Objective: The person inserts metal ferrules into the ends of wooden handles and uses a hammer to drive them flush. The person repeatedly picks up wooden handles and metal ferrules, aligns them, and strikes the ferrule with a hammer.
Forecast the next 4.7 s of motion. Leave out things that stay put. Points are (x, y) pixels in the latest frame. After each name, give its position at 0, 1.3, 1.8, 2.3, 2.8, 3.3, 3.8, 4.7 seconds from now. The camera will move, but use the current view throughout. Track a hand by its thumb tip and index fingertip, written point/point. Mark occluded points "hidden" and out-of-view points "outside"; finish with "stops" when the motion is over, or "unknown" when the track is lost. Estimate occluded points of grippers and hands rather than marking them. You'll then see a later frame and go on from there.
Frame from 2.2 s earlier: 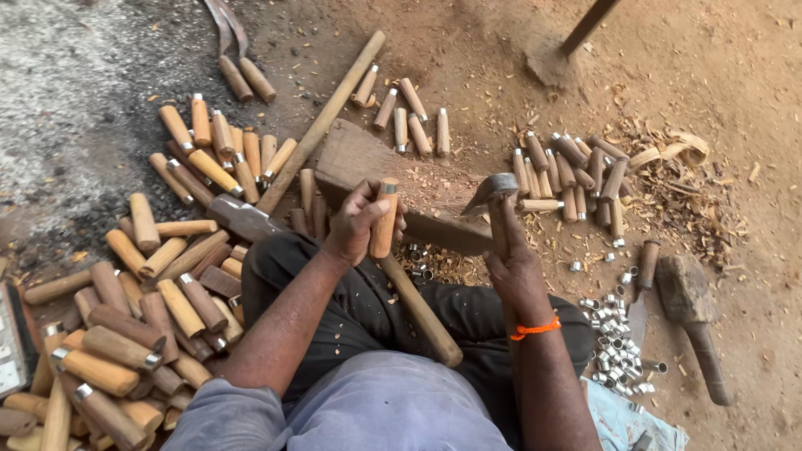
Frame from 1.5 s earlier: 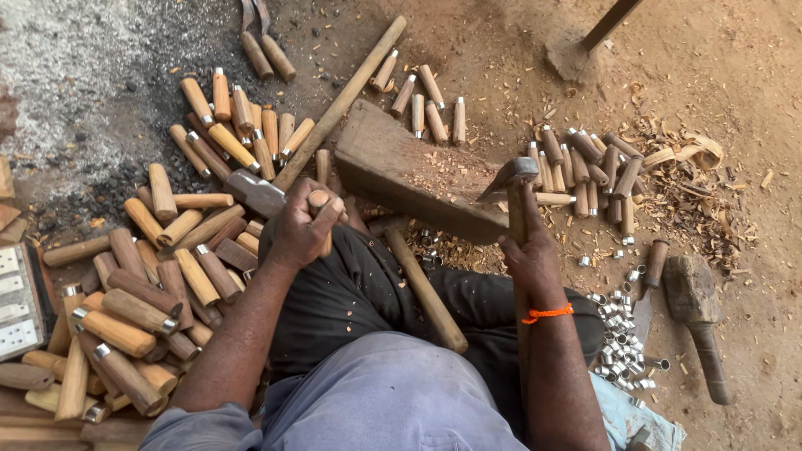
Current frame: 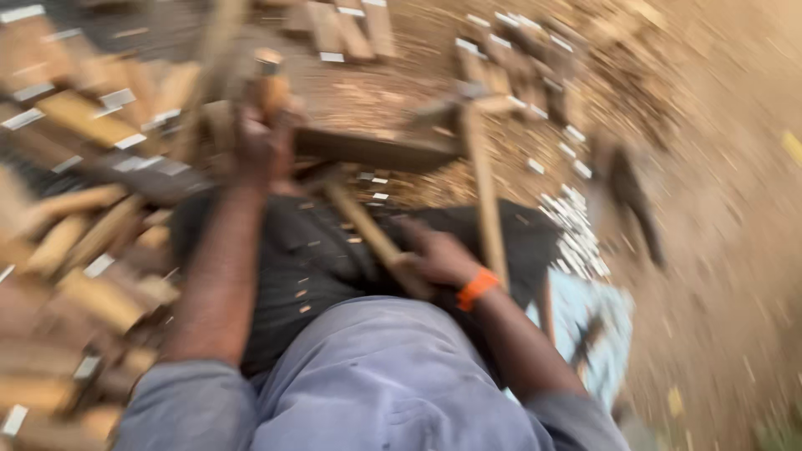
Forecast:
light wooden handle with metal ferrule: (269, 85) (316, 148) (309, 146) (306, 151) (300, 128) (326, 89) (323, 78) (64, 69)
short hammer with wooden handle: (370, 232) (329, 139) (325, 145) (306, 155) (315, 151) (297, 140) (267, 130) (398, 254)
left hand: (295, 97)/(285, 81) (335, 145)/(341, 140) (323, 138)/(335, 140) (306, 138)/(330, 139) (321, 129)/(315, 119) (336, 101)/(319, 76) (336, 94)/(315, 64) (66, 58)/(80, 80)
right hand: (400, 261)/(395, 218) (378, 202)/(403, 131) (375, 195)/(373, 147) (369, 197)/(366, 140) (379, 198)/(385, 131) (379, 176)/(382, 119) (365, 186)/(342, 93) (390, 237)/(384, 195)

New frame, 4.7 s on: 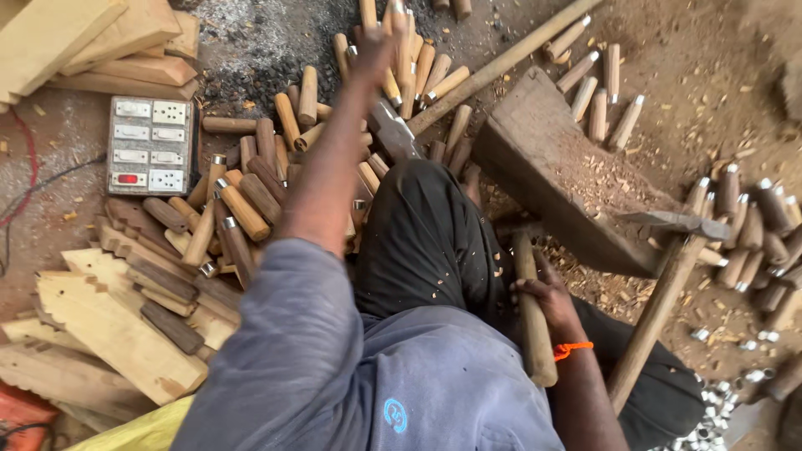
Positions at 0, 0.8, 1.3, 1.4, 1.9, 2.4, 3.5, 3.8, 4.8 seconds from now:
light wooden handle with metal ferrule: (399, 35) (376, 40) stops
short hammer with wooden handle: (531, 301) (528, 300) (532, 298) (533, 299) (525, 290) (520, 282) (524, 278) (526, 286) (527, 308)
plain tan wooden handle: (308, 95) (308, 95) (308, 95) (308, 95) hidden hidden hidden hidden (329, 51)
brown wooden handle with metal ferrule: (262, 200) (262, 200) (262, 200) (262, 200) (262, 200) (245, 196) hidden hidden hidden
left hand: (403, 30)/(393, 45) outside/(273, 450) (291, 436)/(301, 426) (293, 432)/(304, 423) (296, 375)/(308, 371) (247, 220)/(270, 185) (310, 103)/(293, 98) (312, 95)/(295, 87) (343, 100)/(344, 68)
right hand: (521, 284)/(534, 249) (509, 282)/(529, 240) (510, 280)/(527, 236) (512, 276)/(528, 232) (506, 269)/(523, 229) (501, 263)/(518, 224) (508, 262)/(524, 226) (508, 265)/(523, 228) (509, 284)/(528, 251)

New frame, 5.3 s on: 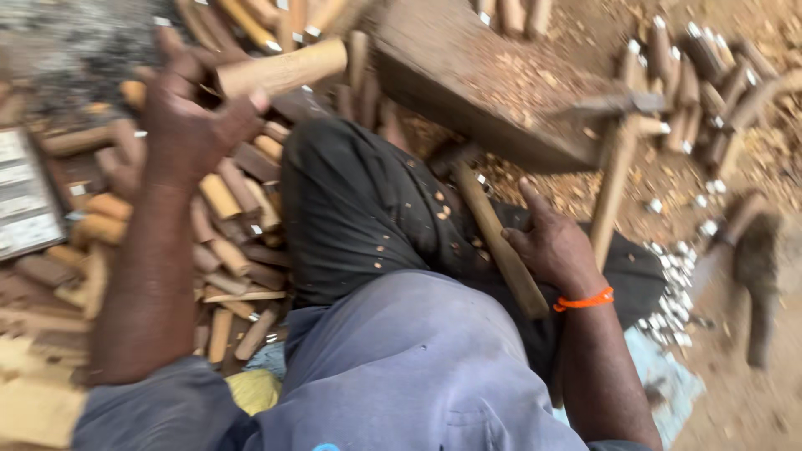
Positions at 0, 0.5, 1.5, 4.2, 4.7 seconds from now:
long-handled adze: (614, 175) (614, 175) (671, 184) hidden (616, 188)
short hammer with wooden handle: (494, 232) (473, 194) (584, 194) stops
plain tan wooden handle: (282, 71) (461, 40) (442, 17) hidden (457, 11)
left hand: (265, 93)/(245, 59) (477, 32)/(476, 9) (441, 37)/outside unknown
right hand: (508, 239)/(525, 186) (490, 238)/(497, 202) (648, 245)/(691, 191) (446, 167)/(460, 154) (487, 163)/(491, 137)

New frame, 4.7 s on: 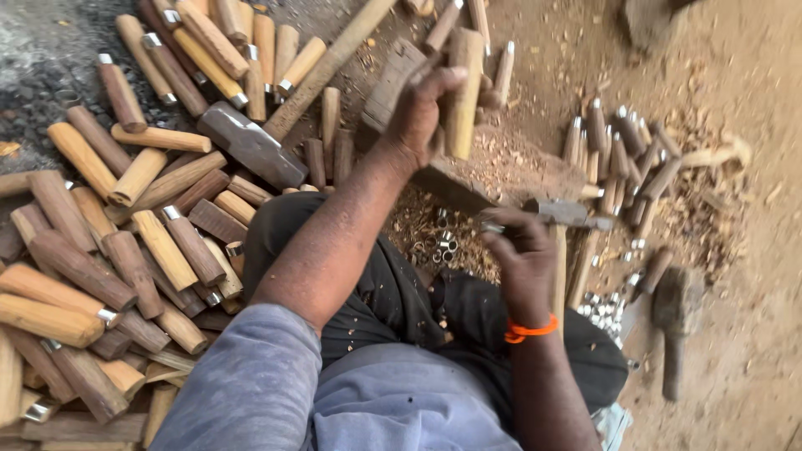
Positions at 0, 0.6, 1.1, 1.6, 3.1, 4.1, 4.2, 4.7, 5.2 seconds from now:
plain tan wooden handle: (462, 94) (458, 96) (459, 94) (452, 92) (455, 90) (422, 66) (393, 55) (356, 54) (351, 86)
small metal ferrule: (494, 227) (473, 159) (473, 156) (470, 144) (479, 155) (560, 169) (550, 160) (502, 119) (502, 119)
left hand: (464, 78)/(472, 47) (472, 72)/(477, 55) (478, 69)/(473, 57) (472, 74)/(461, 56) (476, 81)/(461, 62) (428, 17)/(436, 16) (396, 2)/(406, 8) (340, 8)/(371, 26) (340, 50)/(359, 62)
right hand: (482, 233)/(487, 210) (481, 158)/(481, 140) (479, 154)/(481, 137) (466, 147)/(472, 131) (474, 148)/(481, 135) (554, 177)/(564, 160) (568, 181)/(578, 156) (591, 201)/(594, 180) (584, 185)/(568, 174)

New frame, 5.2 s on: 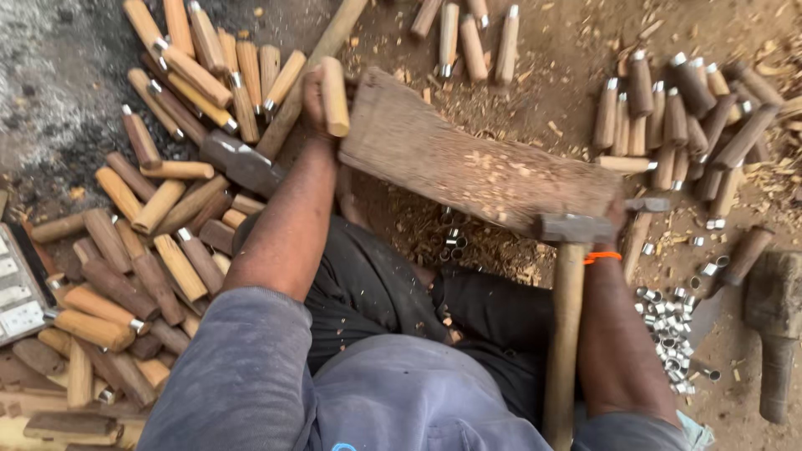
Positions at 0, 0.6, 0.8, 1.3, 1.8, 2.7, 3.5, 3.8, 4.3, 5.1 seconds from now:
plain tan wooden handle: (333, 96) (357, 102) (379, 104) (386, 104) (404, 91) (399, 118) (408, 110) stops
small metal ferrule: (498, 104) (498, 104) (498, 104) (498, 104) (498, 104) (498, 104) (458, 165) (438, 166) (431, 166) (438, 164)
left hand: (316, 64)/(338, 72) (353, 72)/(359, 71) (374, 79)/(369, 66) (380, 84)/(381, 52) (414, 75)/(389, 40) (421, 115)/(408, 71) (407, 80)/(415, 63) (413, 86)/(414, 69) (416, 89)/(416, 72) (417, 93)/(413, 65)
right hand: (604, 166)/(588, 155) (637, 234)/(639, 219) (594, 276)/(613, 254) (619, 292)/(648, 272) (608, 280)/(631, 258) (515, 127)/(519, 101) (461, 168)/(462, 141) (445, 169)/(443, 147) (435, 170)/(437, 149) (435, 167)/(441, 149)

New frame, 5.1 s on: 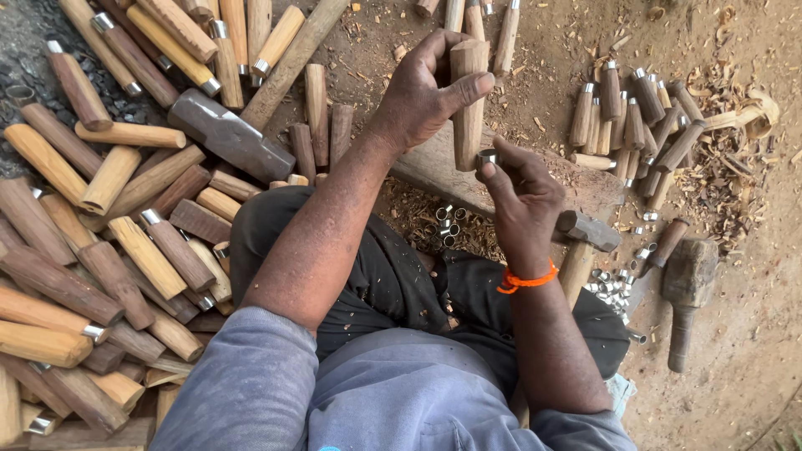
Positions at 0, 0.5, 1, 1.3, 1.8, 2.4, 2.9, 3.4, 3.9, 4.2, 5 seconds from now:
long-handled adze: (601, 251) (601, 251) (601, 251) (601, 251) (601, 251) (601, 251) (774, 335) (566, 234) (478, 212) (491, 210) (499, 209)
short hammer with wooden handle: (574, 273) (574, 273) (574, 273) (574, 273) (574, 273) (574, 273) (574, 273) (574, 273) (574, 273) (574, 273) (581, 347)
plain tan wooden handle: (469, 105) (467, 103) (462, 108) (459, 108) (440, 112) (414, 100) (406, 93) (414, 100) (412, 124) (404, 90) (404, 90)
small metal ferrule: (487, 160) (470, 166) (548, 185) (538, 174) stops
left hand: (488, 86)/(474, 51) (494, 88)/(472, 52) (487, 92)/(472, 54) (482, 93)/(469, 56) (462, 100)/(445, 58) (418, 83)/(413, 47) (424, 54)/(401, 43) (422, 65)/(413, 57) (435, 90)/(446, 60) (455, 138)/(491, 122) (459, 139)/(480, 122)
right hand: (488, 165)/(495, 146) (465, 168)/(471, 152) (541, 174)/(549, 177) (553, 214)/(575, 212) (675, 350)/(687, 339) (587, 292)/(592, 277) (694, 352)/(735, 345) (530, 297)/(592, 228) (468, 266)/(492, 201) (538, 259)/(592, 214) (518, 282)/(560, 228)

